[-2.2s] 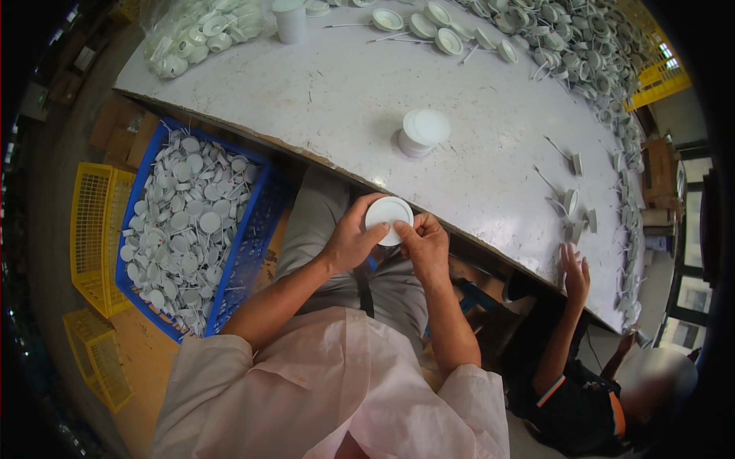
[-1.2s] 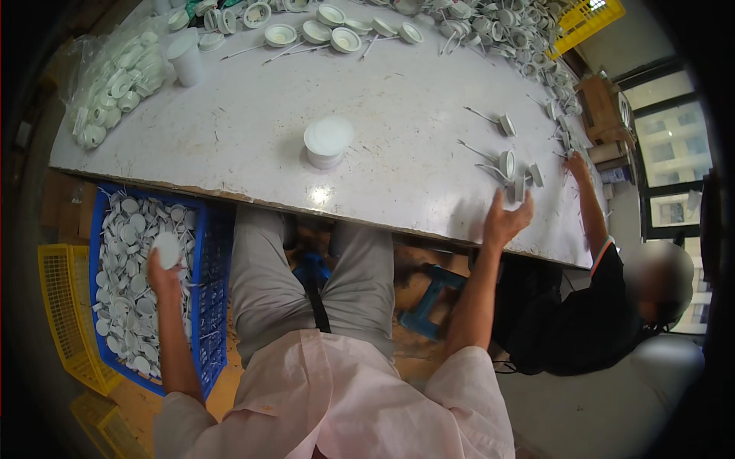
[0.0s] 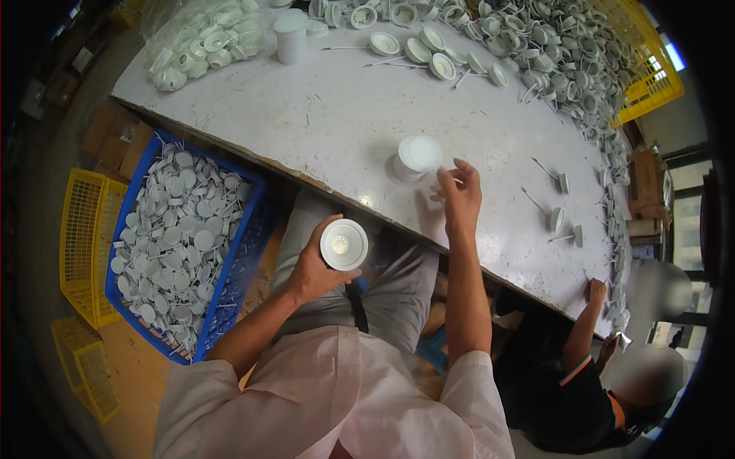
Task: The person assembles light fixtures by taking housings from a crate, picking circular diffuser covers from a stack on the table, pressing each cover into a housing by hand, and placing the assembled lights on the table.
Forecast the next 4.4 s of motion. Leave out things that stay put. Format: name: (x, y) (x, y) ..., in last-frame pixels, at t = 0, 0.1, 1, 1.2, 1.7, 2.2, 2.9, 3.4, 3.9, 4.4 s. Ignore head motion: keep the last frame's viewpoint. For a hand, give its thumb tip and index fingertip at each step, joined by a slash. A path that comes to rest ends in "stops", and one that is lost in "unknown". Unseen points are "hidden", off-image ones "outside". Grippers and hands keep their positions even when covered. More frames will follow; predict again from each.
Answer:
white round light housing with wire: (343, 244) (350, 249) (377, 232) (382, 235) (377, 241) (303, 210) hidden hidden hidden hidden
white round light housing with wire: (563, 182) (563, 182) (563, 182) (563, 182) (563, 182) (563, 182) (535, 171) (452, 227) (374, 238) (364, 244)
white circular diffuser cover: (424, 153) (426, 154) (409, 223) (387, 233) (376, 238) (290, 213) hidden hidden hidden hidden
white circular diffuser cover: hidden hidden hidden hidden hidden hidden hidden hidden (417, 156) (437, 167)
left hand: (360, 275)/(345, 222) (360, 276)/(346, 221) (390, 258)/(375, 207) (393, 253)/(380, 210) (378, 244)/(375, 215) (283, 208)/(290, 197) (161, 249)/(153, 247) (410, 262)/(406, 239) (386, 266)/(376, 223) (375, 269)/(365, 228)
right hand: (438, 175)/(452, 165) (441, 157)/(448, 158) (421, 225)/(417, 224) (403, 235)/(402, 232) (389, 239)/(397, 238) (464, 201)/(464, 198) (509, 170)/(510, 167) (421, 302)/(416, 293) (425, 244)/(429, 237) (448, 163)/(444, 175)

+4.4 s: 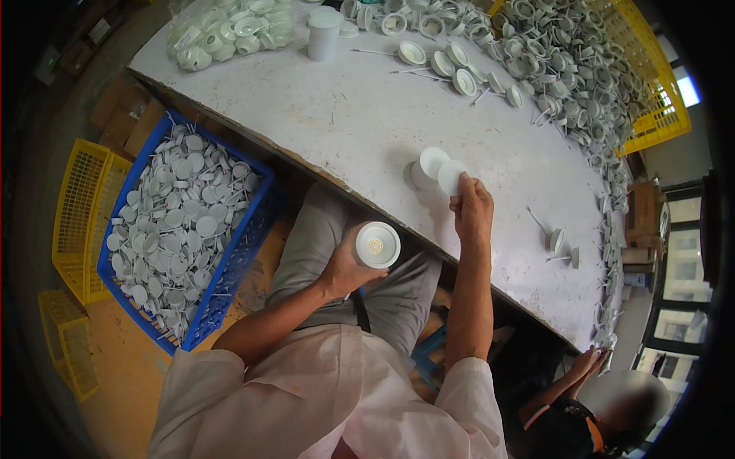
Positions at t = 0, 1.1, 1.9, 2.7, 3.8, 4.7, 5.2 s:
white round light housing with wire: (377, 246) (401, 240) (387, 252) (310, 211) hidden hidden hidden
white round light housing with wire: (556, 240) (556, 240) (556, 240) (547, 226) (452, 241) (372, 250) (379, 247)
white circular diffuser cover: (454, 178) (398, 239) (377, 250) (312, 211) hidden hidden hidden
white circular diffuser cover: hidden (435, 163) (435, 163) (435, 163) (435, 163) (437, 163) (455, 185)
left hand: (384, 271)/(377, 230) (397, 244)/(394, 221) (377, 242)/(375, 231) (319, 210)/(311, 194) (251, 226)/(249, 209) (368, 274)/(371, 231) (376, 272)/(378, 230)
right hand: (463, 175)/(457, 187) (406, 266)/(406, 243) (384, 271)/(386, 255) (537, 225)/(553, 224) (438, 265)/(471, 219) (447, 163)/(448, 181) (465, 187)/(461, 193)

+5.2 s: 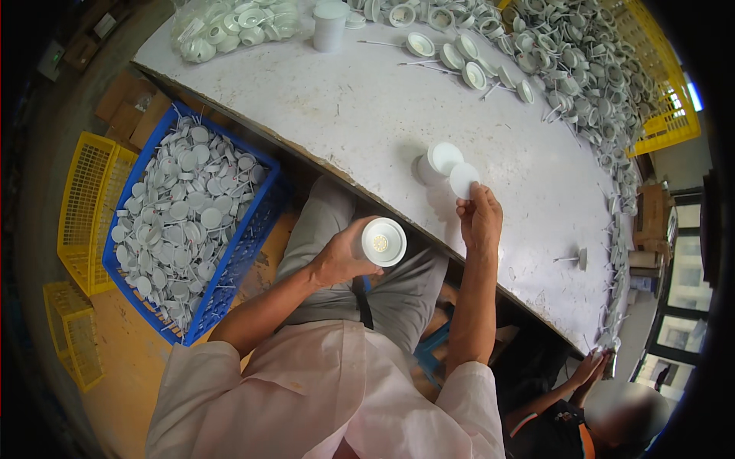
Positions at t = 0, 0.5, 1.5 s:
white round light housing with wire: (384, 242) (410, 234) (404, 235)
white circular diffuser cover: (464, 180) (451, 226) (415, 241)
left hand: (380, 268)/(383, 225) (399, 258)/(400, 212) (392, 254)/(393, 206)
right hand: (474, 183)/(469, 189) (454, 228)/(454, 231) (423, 238)/(423, 241)

